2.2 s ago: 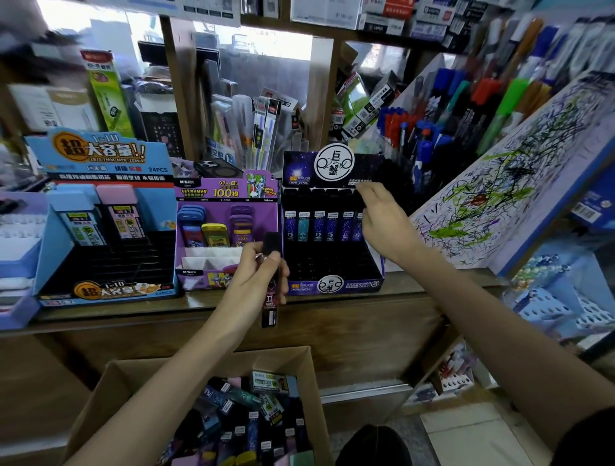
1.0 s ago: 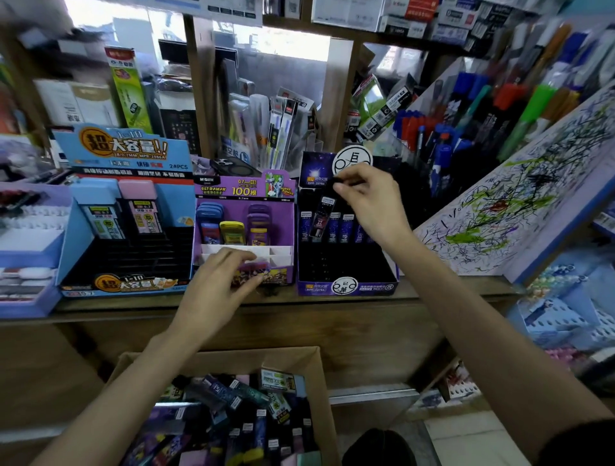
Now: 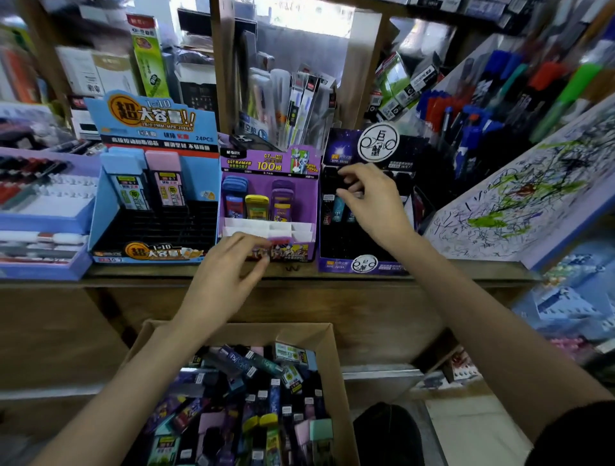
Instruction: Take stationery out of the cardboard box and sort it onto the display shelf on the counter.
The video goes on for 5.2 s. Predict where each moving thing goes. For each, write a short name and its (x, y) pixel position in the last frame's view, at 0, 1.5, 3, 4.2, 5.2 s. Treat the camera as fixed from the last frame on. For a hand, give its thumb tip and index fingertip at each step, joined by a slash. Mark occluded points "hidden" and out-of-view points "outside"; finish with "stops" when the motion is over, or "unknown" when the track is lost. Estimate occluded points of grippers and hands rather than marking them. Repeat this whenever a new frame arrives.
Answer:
teal-blue lead tube with black cap: hidden hidden (269, 354) (342, 206) hidden
yellow lead case: hidden hidden (258, 355) (245, 279) (261, 197)
yellow lead case: hidden hidden (252, 336) (237, 262) (196, 266)
green lead tube with black cap: hidden hidden (243, 329) (234, 293) (189, 302)
left hand: (265, 258)/(269, 246) outside/(205, 451) (263, 346)/(268, 328) (247, 267)/(254, 255) (196, 250)/(211, 254)
right hand: (339, 189)/(338, 175) (249, 462)/(256, 431) (276, 341)/(280, 331) (343, 195)/(350, 178) (278, 168)/(282, 164)

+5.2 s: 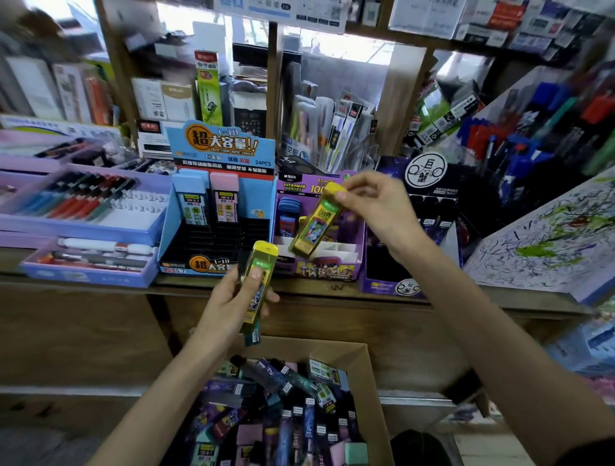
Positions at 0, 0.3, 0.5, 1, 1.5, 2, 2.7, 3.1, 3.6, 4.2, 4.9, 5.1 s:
yellow lead case: (318, 221) (313, 210) (309, 218) (303, 227) hidden hidden hidden hidden hidden hidden hidden hidden
yellow lead case: (257, 282) (246, 283) (248, 284) (262, 279) (308, 223) stops
green lead tube with black cap: (251, 317) (240, 320) (241, 323) (254, 317) (249, 304) (239, 307) (308, 285) (422, 228) (407, 228) (405, 227) (402, 231) (400, 232)
left hand: (259, 268)/(270, 272) (248, 270)/(259, 273) (249, 271)/(260, 272) (265, 265)/(275, 266) (259, 268)/(272, 276) (251, 270)/(256, 278) (323, 266)/(328, 267) (382, 273)/(379, 247) (385, 283)/(391, 270) stops
right hand: (336, 195)/(340, 192) (319, 190)/(322, 187) (311, 201)/(316, 198) (296, 215)/(293, 216) (324, 202)/(323, 192) (311, 208)/(311, 192) (323, 249)/(320, 250) (445, 198)/(440, 197) (423, 202)/(417, 198) (421, 200)/(414, 195) (412, 208)/(408, 202) (412, 210)/(411, 192)

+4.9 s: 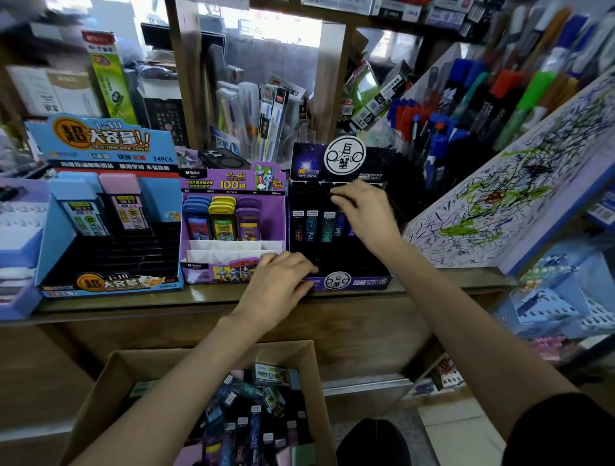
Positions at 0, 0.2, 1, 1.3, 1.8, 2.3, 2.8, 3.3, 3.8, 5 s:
pink-patterned lead tube with black cap: hidden hidden hidden hidden hidden hidden hidden hidden (256, 455) (277, 356)
left hand: (312, 278)/(318, 263) (313, 280)/(319, 262) outside/(182, 453) outside/(191, 445) (247, 451)/(221, 433) (252, 455)/(222, 440) (248, 457)/(226, 448) (251, 463)/(231, 448) (243, 440)/(237, 437) (270, 348)/(269, 323)
right hand: (334, 197)/(331, 190) (333, 199)/(332, 180) (264, 440)/(265, 422) (256, 422)/(269, 395) (255, 459)/(266, 431) (254, 445)/(269, 416) (252, 443)/(266, 422) (257, 445)/(261, 435) (264, 416)/(265, 405) (290, 329)/(284, 329)

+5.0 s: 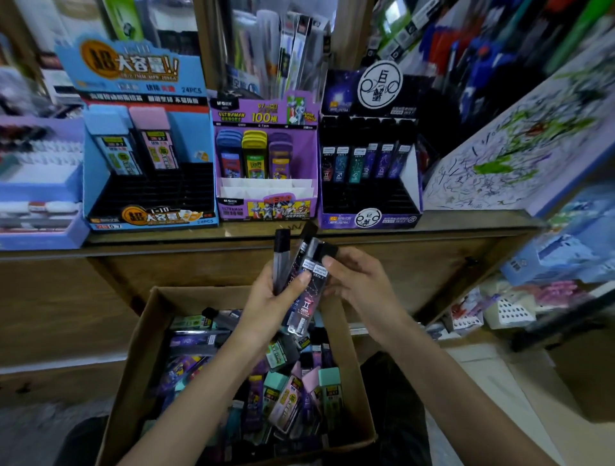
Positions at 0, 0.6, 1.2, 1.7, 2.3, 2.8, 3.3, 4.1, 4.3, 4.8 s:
pink-patterned lead tube with black cap: (313, 284) (386, 153) (372, 164) stops
dark blue lead tube with black cap: (302, 292) (306, 212) (309, 216) (327, 215) (400, 154) (390, 162) stops
dark red lead tube with black cap: (300, 259) (295, 186) (298, 195) (314, 190) (306, 201) (310, 203) (330, 202) (391, 176) (416, 149) (400, 163)
light blue lead tube with black cap: (281, 265) (281, 194) (283, 199) (300, 197) (292, 202) (296, 204) (314, 200) (330, 226) (329, 221) (321, 227)
left hand: (308, 276)/(305, 256) (312, 201)/(313, 189) (317, 207)/(316, 195) (337, 204)/(334, 188) (317, 206)/(321, 210) (321, 207)/(324, 210) (340, 202)/(341, 205) (331, 196)/(358, 218) (334, 203)/(348, 213) (328, 217)/(330, 212)
right hand: (326, 260)/(319, 262) (393, 133)/(395, 124) (375, 146)/(380, 139) (344, 177)/(338, 178) (412, 128)/(416, 118) (397, 144)/(396, 136) (396, 135)/(395, 138) (425, 141)/(427, 138) (442, 114)/(444, 108) (411, 139)/(409, 130)

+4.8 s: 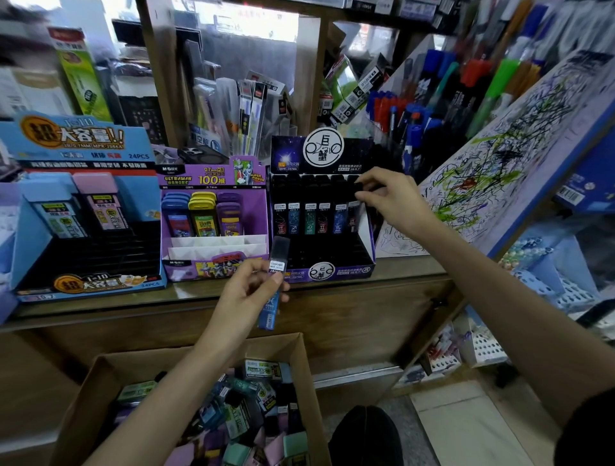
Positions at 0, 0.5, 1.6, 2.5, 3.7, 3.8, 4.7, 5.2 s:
light blue lead tube with black cap: (273, 283) (276, 282) (287, 214) (281, 222) stops
wide mint green lead case: hidden hidden hidden outside outside outside (259, 455) (226, 430)
wide pink lead case: hidden hidden hidden outside outside outside (247, 445) (209, 457)
left hand: (277, 274)/(279, 269) (281, 274)/(282, 266) (216, 273)/(211, 258) (218, 298)/(218, 278) outside/(186, 435) outside/(187, 438) outside/(205, 461) (218, 403)/(220, 397)
right hand: (358, 193)/(355, 184) (359, 190)/(357, 182) (288, 195)/(285, 185) (284, 236)/(279, 223) (286, 461)/(276, 442) outside/(276, 447) (268, 432)/(265, 411) (244, 400)/(239, 383)

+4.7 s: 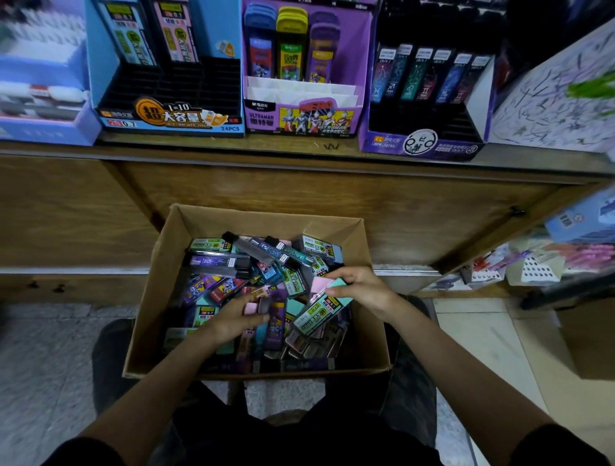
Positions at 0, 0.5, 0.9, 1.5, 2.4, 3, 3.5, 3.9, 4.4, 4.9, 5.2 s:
wide mint green lead case: (323, 307) (303, 279) (299, 266) (320, 198) outside (194, 3) (189, 1) outside stops
wide pink lead case: (316, 297) (295, 294) (297, 282) (266, 208) outside outside outside (21, 47) outside outside outside
wide pink lead case: (248, 331) (271, 307) (279, 299) (240, 236) (12, 150) (16, 130) (14, 124) (29, 115) (10, 133) (5, 143) (18, 142)
turquoise lead tube with black cap: hidden hidden hidden (241, 188) (44, 107) (53, 94) (55, 86) (80, 90) (77, 120) (78, 132) (93, 134)
left hand: (270, 316)/(270, 305) (291, 258)/(290, 256) (303, 270)/(300, 253) (262, 192)/(258, 190) (70, 105)/(67, 90) (76, 90)/(79, 73) (74, 83)/(81, 68) (80, 64)/(99, 56) (48, 84)/(60, 83) (60, 101)/(61, 90) (74, 99)/(76, 94)
right hand: (326, 294)/(323, 278) (313, 262)/(309, 247) (306, 246)/(310, 237) (325, 174)/(322, 180) outside outside outside (130, 68)/(129, 53) outside outside (176, 1)/outside

